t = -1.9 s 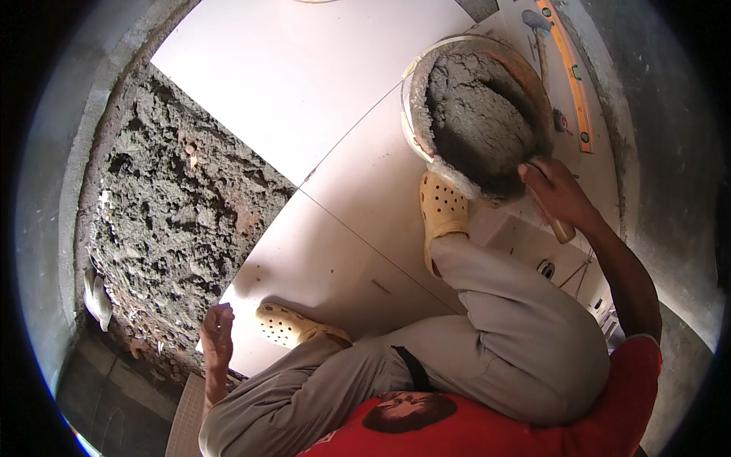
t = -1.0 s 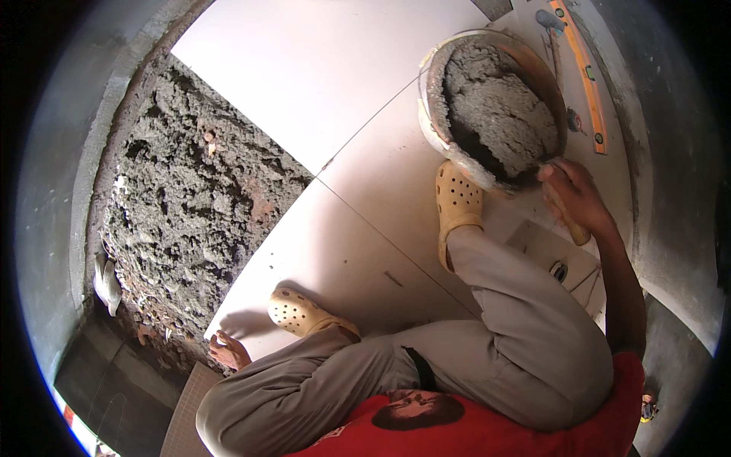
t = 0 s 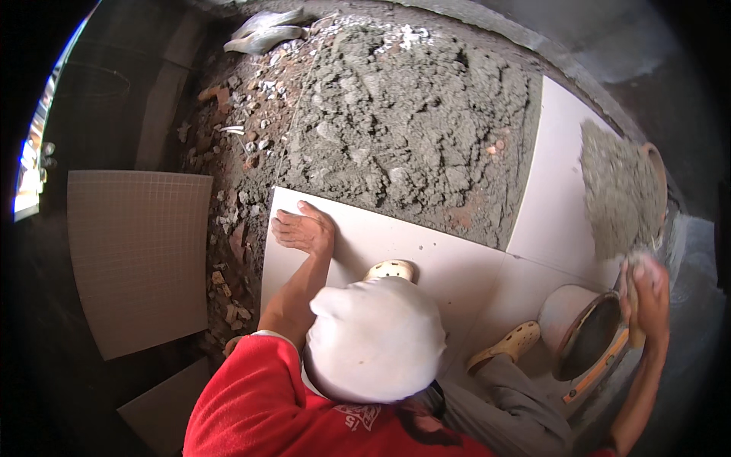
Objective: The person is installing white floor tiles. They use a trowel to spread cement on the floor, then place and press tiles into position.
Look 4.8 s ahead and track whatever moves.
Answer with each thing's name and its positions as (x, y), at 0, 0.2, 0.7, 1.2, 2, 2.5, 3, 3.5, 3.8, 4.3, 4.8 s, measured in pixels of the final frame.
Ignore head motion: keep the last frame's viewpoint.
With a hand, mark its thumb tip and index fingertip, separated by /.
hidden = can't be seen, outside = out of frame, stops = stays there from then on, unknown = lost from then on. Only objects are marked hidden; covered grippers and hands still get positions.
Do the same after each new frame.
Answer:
steel trowel with wooden handle: (632, 242) (589, 88) (457, 49) (431, 60) (425, 68) (477, 73) (436, 50) (529, 111) (633, 338) (610, 323) (619, 353)
left hand: (301, 203)/(276, 212) (306, 205)/(279, 213) (310, 208)/(281, 213) (310, 208)/(281, 214) (311, 207)/(281, 214) (312, 208)/(281, 213) (312, 208)/(281, 214) (307, 202)/(275, 211) (295, 190)/(266, 201) (355, 143)/(335, 130) (591, 307)/(584, 284)
right hand: (636, 271)/(629, 264) (608, 119)/(603, 110) (469, 65)/(479, 62) (456, 71)/(457, 72) (437, 74)/(436, 89) (481, 69)/(496, 85) (451, 54)/(465, 61) (548, 126)/(561, 131) (625, 362)/(636, 357) (603, 337)/(607, 332) (603, 374)/(606, 368)

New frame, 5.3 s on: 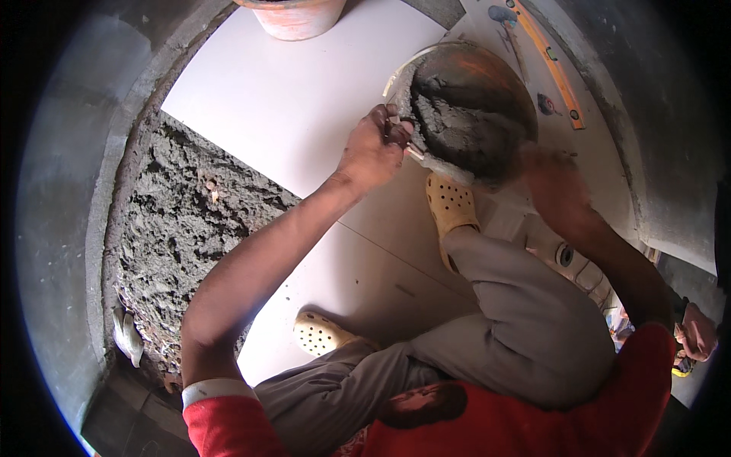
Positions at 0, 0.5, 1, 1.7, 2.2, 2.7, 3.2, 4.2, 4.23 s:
steel trowel with wooden handle: (514, 160) (520, 157) (494, 158) (493, 154) (528, 144) (456, 68) (243, 153) (238, 177) (235, 174)
left hand: (397, 130)/(397, 117) (405, 131)/(401, 119) (403, 130)/(401, 123) (406, 130)/(408, 123) (362, 188)/(364, 179) (241, 280)/(246, 273) (211, 293)/(216, 288) (217, 305)/(220, 299) (217, 306)/(221, 299)
right hand: (539, 173)/(533, 149) (525, 159)/(532, 160) (492, 152)/(502, 163) (499, 150)/(503, 163) (553, 141)/(547, 137) (509, 137)/(483, 94) (277, 185)/(276, 160) (254, 166)/(281, 163) (240, 160)/(266, 159)

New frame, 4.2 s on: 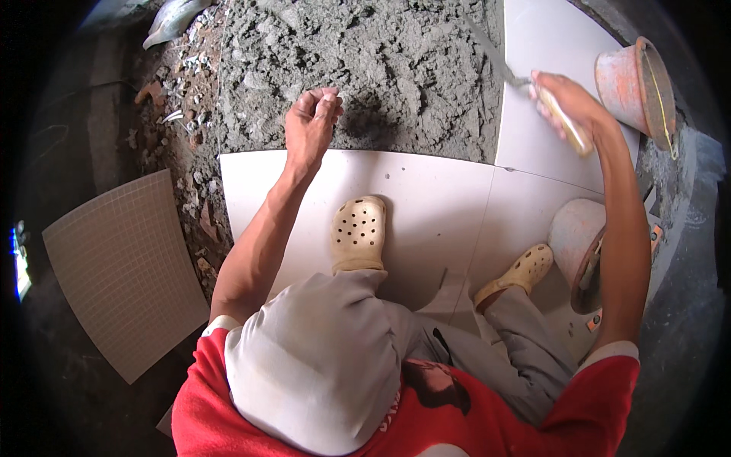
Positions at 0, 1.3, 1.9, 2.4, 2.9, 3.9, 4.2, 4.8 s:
steel trowel with wooden handle: (508, 75) (460, 136) (451, 116) (434, 81) (412, 126) (354, 114) (394, 122) (373, 123)
left hand: (330, 93)/(336, 93) (303, 99)/(309, 99) (297, 101)/(305, 101) (286, 105)/(293, 103) (290, 102)/(295, 100) (254, 108)/(257, 104) (255, 110)/(257, 107) (271, 94)/(275, 90)
right hand: (530, 82)/(534, 106) (487, 144)/(495, 140) (477, 117)/(491, 109) (445, 76)/(461, 94) (433, 128)/(450, 139) (377, 109)/(399, 119) (421, 123)/(434, 119) (408, 122)/(420, 120)

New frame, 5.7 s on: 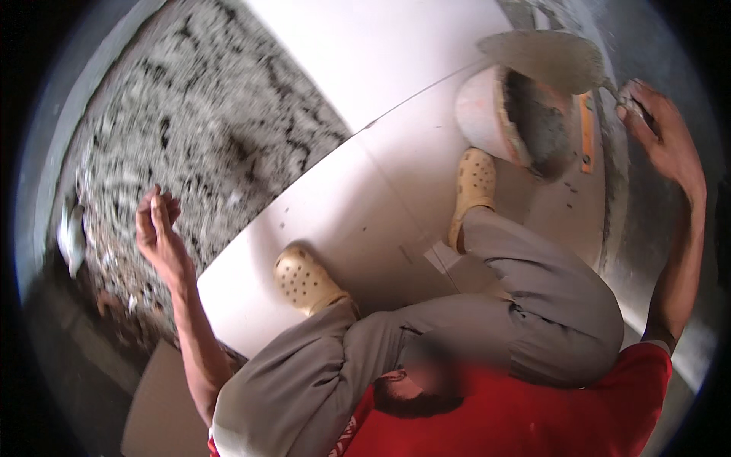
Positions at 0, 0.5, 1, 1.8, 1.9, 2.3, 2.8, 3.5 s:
steel trowel with wooden handle: (574, 69) (588, 126) (596, 149) (575, 128) (583, 140) (555, 168) (536, 163) (540, 160)
left hand: (156, 198)/(159, 186) (380, 145)/(391, 130) (496, 99)/(472, 89) (487, 100)/(481, 98) (487, 100)/(481, 98) (483, 105)/(482, 98) (488, 103)/(480, 96) (496, 105)/(476, 99)
right hand: (624, 109)/(627, 90) (627, 176)/(632, 155) (611, 180)/(617, 177) (579, 165)/(582, 169) (585, 166)/(588, 168) (549, 172)/(549, 187) (535, 155)/(537, 173) (548, 153)/(542, 171)

